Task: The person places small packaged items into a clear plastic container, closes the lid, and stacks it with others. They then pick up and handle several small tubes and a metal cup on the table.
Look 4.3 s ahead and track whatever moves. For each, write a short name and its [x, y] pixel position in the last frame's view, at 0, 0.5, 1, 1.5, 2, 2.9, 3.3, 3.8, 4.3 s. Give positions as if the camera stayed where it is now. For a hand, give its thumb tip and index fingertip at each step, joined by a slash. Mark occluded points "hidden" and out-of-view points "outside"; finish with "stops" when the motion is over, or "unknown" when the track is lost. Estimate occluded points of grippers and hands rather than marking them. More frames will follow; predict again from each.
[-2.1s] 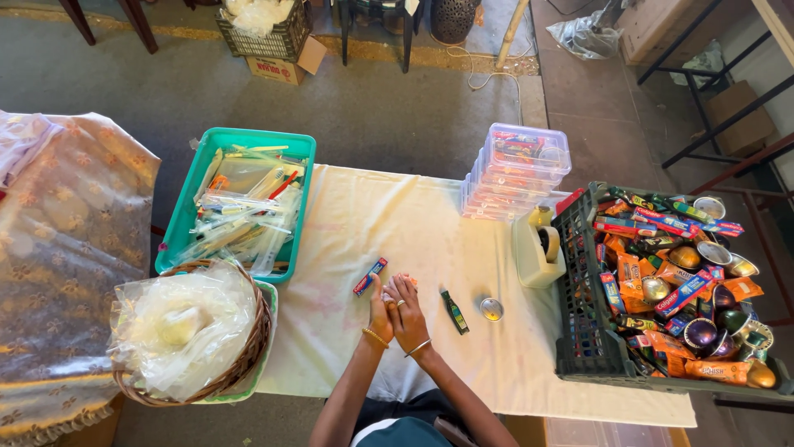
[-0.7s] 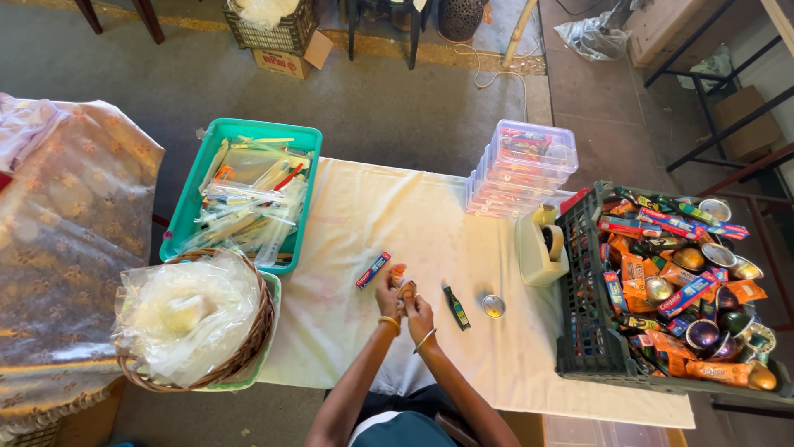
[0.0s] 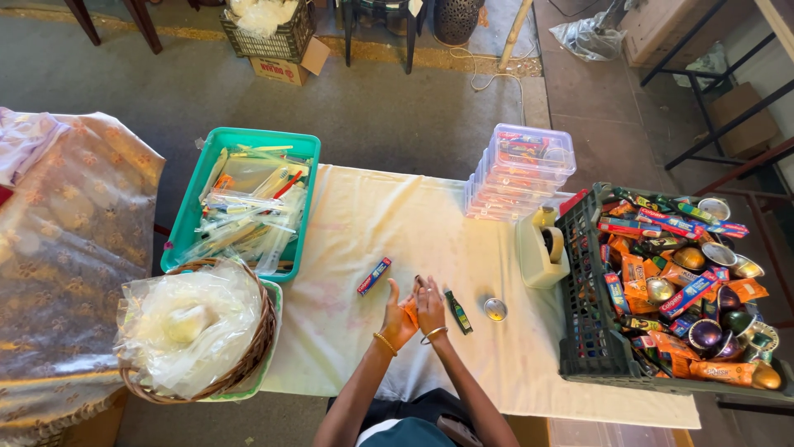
small orange tube: [408, 312] [399, 301] [396, 301] [392, 301] [403, 311] [391, 283] [395, 299] [390, 303] [405, 278]
small brown wiping cloth: [418, 286] [405, 285] [408, 288] [410, 290] [413, 293] [408, 293] [406, 293] [397, 295] hidden
left hand: [389, 278]/[428, 279] [378, 274]/[416, 277] [382, 278]/[405, 286] [376, 274]/[408, 274] [406, 281]/[416, 295] [361, 273]/[398, 268] [372, 273]/[409, 272] [375, 275]/[411, 279] [363, 276]/[404, 274]
right hand: [423, 287]/[420, 276] [401, 292]/[400, 274] [397, 296]/[399, 279] [407, 288]/[407, 273] [406, 290]/[410, 282] [402, 294]/[399, 275] [413, 286]/[411, 268] [394, 293]/[389, 276] [384, 306]/[379, 291]

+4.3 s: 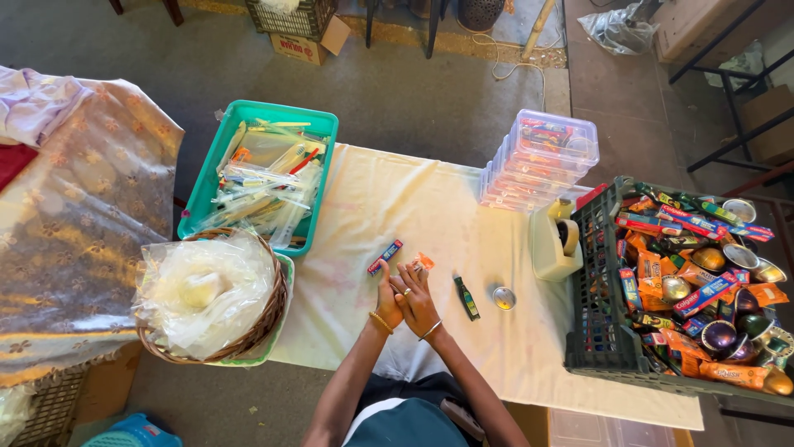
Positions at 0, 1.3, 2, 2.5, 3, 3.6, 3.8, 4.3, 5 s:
small orange tube: [419, 266] [407, 294] [413, 293] [417, 292] [411, 276] [417, 293] [419, 290] [408, 281] [397, 271]
small brown wiping cloth: hidden hidden hidden [432, 279] [430, 286] [424, 283] [425, 276] [442, 283] [462, 291]
left hand: [378, 261]/[418, 262] [408, 265]/[418, 280] [394, 259]/[425, 259] [429, 285]/[432, 286] [407, 270]/[413, 264] [394, 266]/[435, 273] [392, 264]/[434, 269] [401, 268]/[434, 271] [408, 278]/[398, 265]
right hand: [397, 292]/[393, 277] [409, 281]/[413, 278] [404, 286]/[399, 269] [429, 280]/[437, 280] [423, 280]/[433, 269] [420, 278]/[415, 261] [428, 271]/[423, 260] [420, 276]/[419, 262] [476, 281]/[475, 284]

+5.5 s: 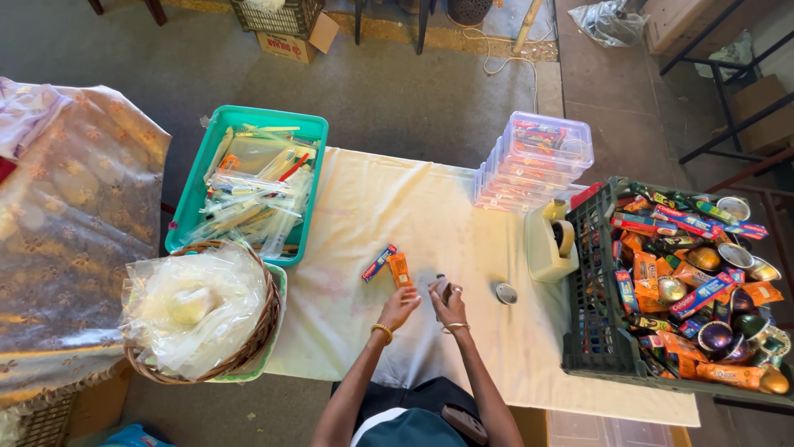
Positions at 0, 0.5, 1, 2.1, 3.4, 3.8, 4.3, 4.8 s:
small dark green bottle: [444, 291] [439, 292] [427, 296] [430, 291] [424, 294] [426, 281] [421, 302] [423, 307]
small brown wiping cloth: [437, 289] [452, 281] [446, 281] [453, 294] hidden [411, 288] [424, 291] [428, 306]
left hand: [418, 296]/[414, 286] [440, 305]/[436, 286] [425, 291]/[428, 289] [426, 292]/[425, 283] [421, 302]/[421, 289] [411, 287]/[410, 300] [422, 292]/[414, 314] [423, 293]/[413, 315]
right hand: [431, 293]/[451, 286] [453, 276]/[448, 275] [441, 285]/[440, 274] [456, 278]/[453, 290] [432, 283]/[429, 277] [423, 301]/[419, 284] [429, 290]/[431, 286] [427, 303]/[428, 290]

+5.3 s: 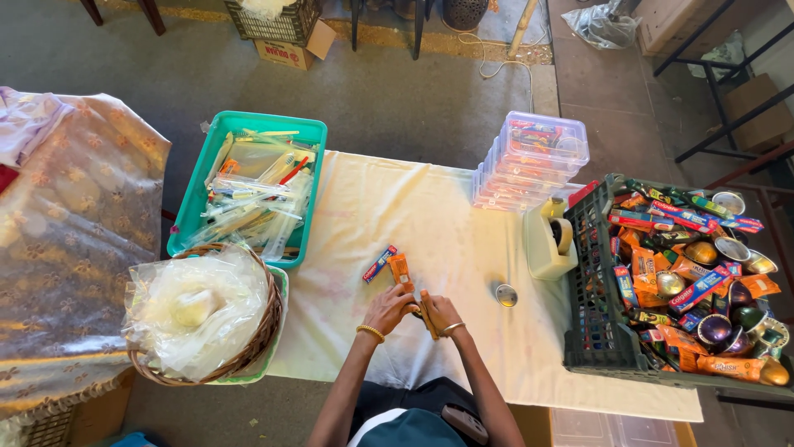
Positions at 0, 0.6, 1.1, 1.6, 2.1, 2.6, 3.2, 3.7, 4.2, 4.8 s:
small dark green bottle: [418, 312] [428, 298] [430, 306] [441, 281] [444, 293] [440, 304] [428, 294] [425, 281] [440, 289] [440, 285]
small brown wiping cloth: [429, 317] [443, 289] [445, 299] [447, 297] [439, 291] [453, 298] [443, 300] [418, 297] [435, 294] [434, 291]
left hand: [419, 307]/[410, 302] [421, 293]/[417, 297] [420, 296]/[418, 316] [433, 306]/[432, 293] [439, 311]/[427, 309] [424, 302]/[423, 316] [418, 301]/[411, 292] [418, 300]/[411, 287] [426, 306]/[421, 295] [423, 294]/[425, 309]
right hand: [420, 291]/[424, 308] [444, 283]/[446, 281] [448, 288]/[449, 291] [484, 284]/[447, 270] [445, 272]/[440, 285] [481, 274]/[466, 282] [454, 265]/[455, 278] [424, 263]/[418, 274] [447, 265]/[442, 276] [446, 264]/[442, 276]

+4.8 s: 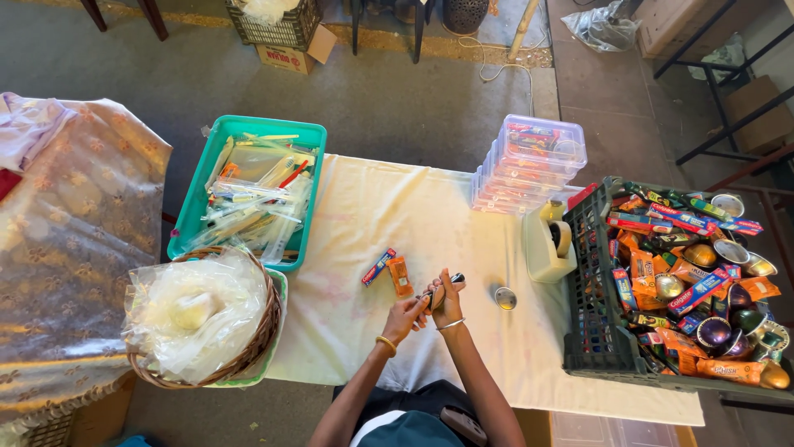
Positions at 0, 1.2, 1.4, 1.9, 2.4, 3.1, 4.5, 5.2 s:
small dark green bottle: [442, 289] [445, 291] [435, 302] [433, 302] [437, 292] [427, 303] [415, 304] [413, 302]
small brown wiping cloth: [435, 296] [436, 302] [448, 301] [453, 298] [429, 296] [442, 311] [415, 300] [420, 289]
left hand: [425, 298]/[427, 314] [429, 304]/[431, 318] [428, 312]/[419, 309] [416, 298]/[417, 319] [434, 310]/[429, 315] [407, 291]/[407, 314] [417, 302]/[416, 313] [415, 308]/[415, 292]
right hand: [448, 269]/[443, 281] [440, 276]/[439, 281] [457, 272]/[461, 283] [446, 280]/[449, 291] [425, 286]/[425, 287] [450, 280]/[444, 287] [415, 296]/[419, 288] [425, 285]/[431, 293]

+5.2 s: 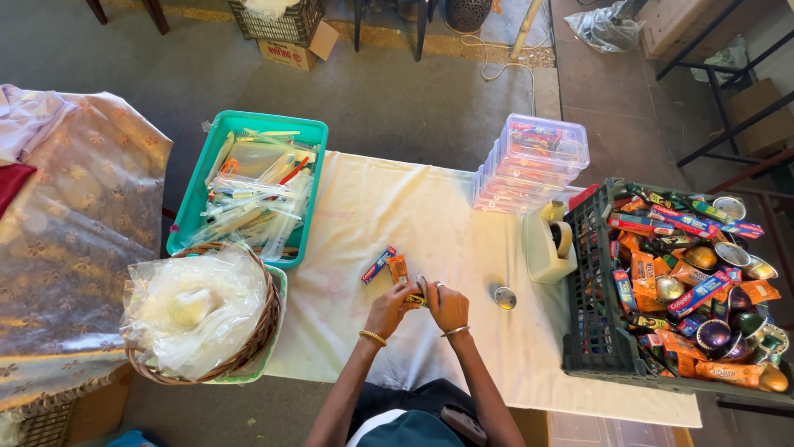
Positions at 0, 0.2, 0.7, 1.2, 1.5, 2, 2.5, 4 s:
small dark green bottle: [416, 300] [420, 299] [423, 286] [413, 290] [413, 303] [418, 308] hidden [366, 273]
small brown wiping cloth: [423, 287] [428, 291] [434, 280] [451, 285] [416, 298] [430, 307] [423, 298] [495, 306]
left hand: [418, 306]/[418, 290] [419, 305]/[420, 293] [415, 296]/[408, 280] [409, 291]/[419, 295] [411, 294]/[415, 309] [419, 300]/[415, 305] [410, 289]/[411, 288] [358, 292]/[355, 281]
right hand: [428, 284]/[434, 291] [431, 285]/[434, 304] [438, 277]/[434, 282] [460, 280]/[458, 274] [417, 301]/[414, 285] [433, 287]/[435, 289] [420, 288]/[424, 291] [485, 306]/[509, 299]

